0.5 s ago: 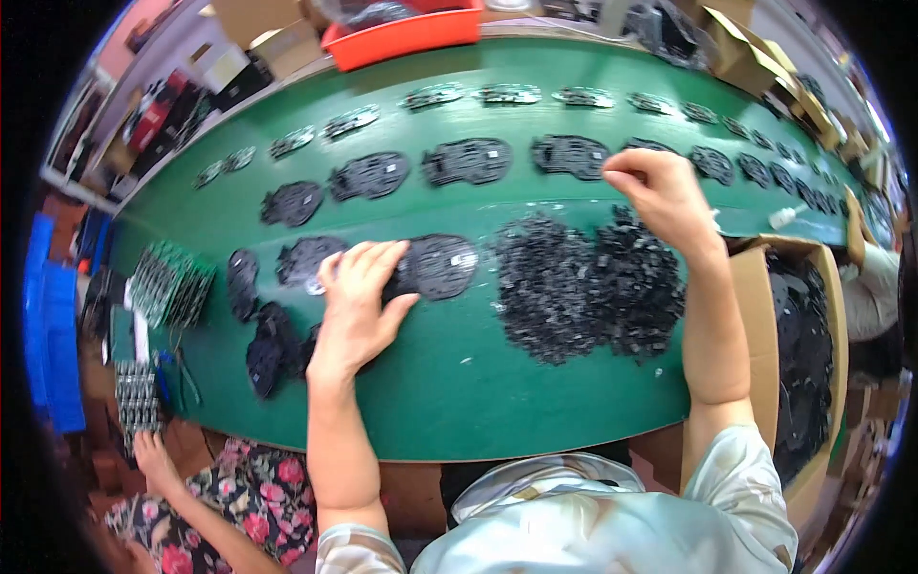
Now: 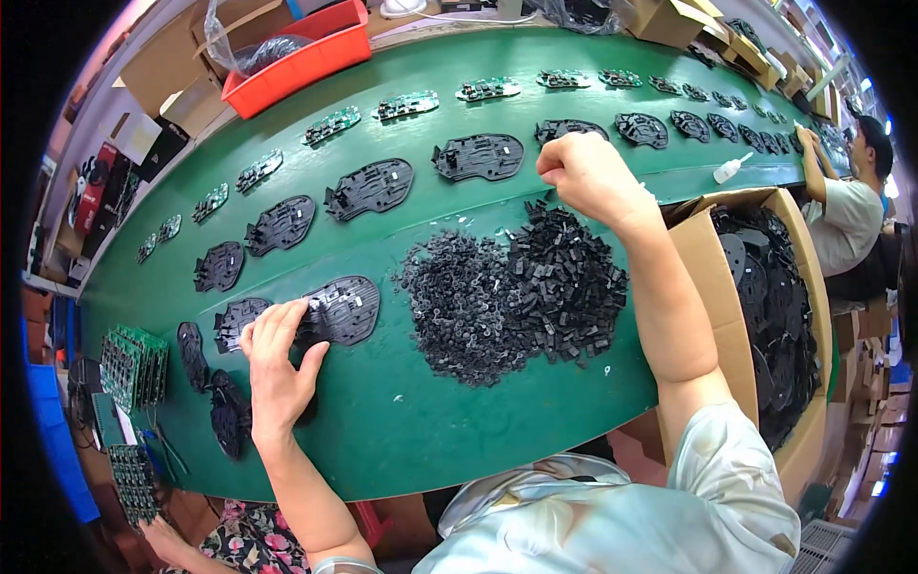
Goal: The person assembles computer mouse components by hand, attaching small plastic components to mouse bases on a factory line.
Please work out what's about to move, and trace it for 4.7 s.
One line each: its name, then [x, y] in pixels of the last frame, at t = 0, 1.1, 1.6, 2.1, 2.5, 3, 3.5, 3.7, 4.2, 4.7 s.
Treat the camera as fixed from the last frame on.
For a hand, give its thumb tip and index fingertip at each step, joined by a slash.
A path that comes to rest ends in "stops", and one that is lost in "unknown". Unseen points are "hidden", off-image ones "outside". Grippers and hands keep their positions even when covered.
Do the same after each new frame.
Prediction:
black plastic mouse base: [339, 311] [346, 309] [328, 310] [179, 263] [190, 283] stops
left hand: [320, 350]/[303, 302] [328, 347]/[307, 299] [307, 342]/[272, 294] [170, 285]/[152, 259] [179, 304]/[169, 272] [229, 265]/[219, 247] [381, 308]/[379, 293] [401, 318]/[402, 296] [408, 306]/[382, 253] [391, 307]/[369, 257]
right hand: [550, 175]/[545, 172] [569, 186]/[570, 180] [558, 158]/[561, 156] [553, 141]/[559, 141] [551, 148]/[557, 147] [515, 163]/[516, 157] [221, 239]/[225, 238] [206, 246]/[212, 244] [209, 241]/[215, 227] [217, 257]/[220, 235]

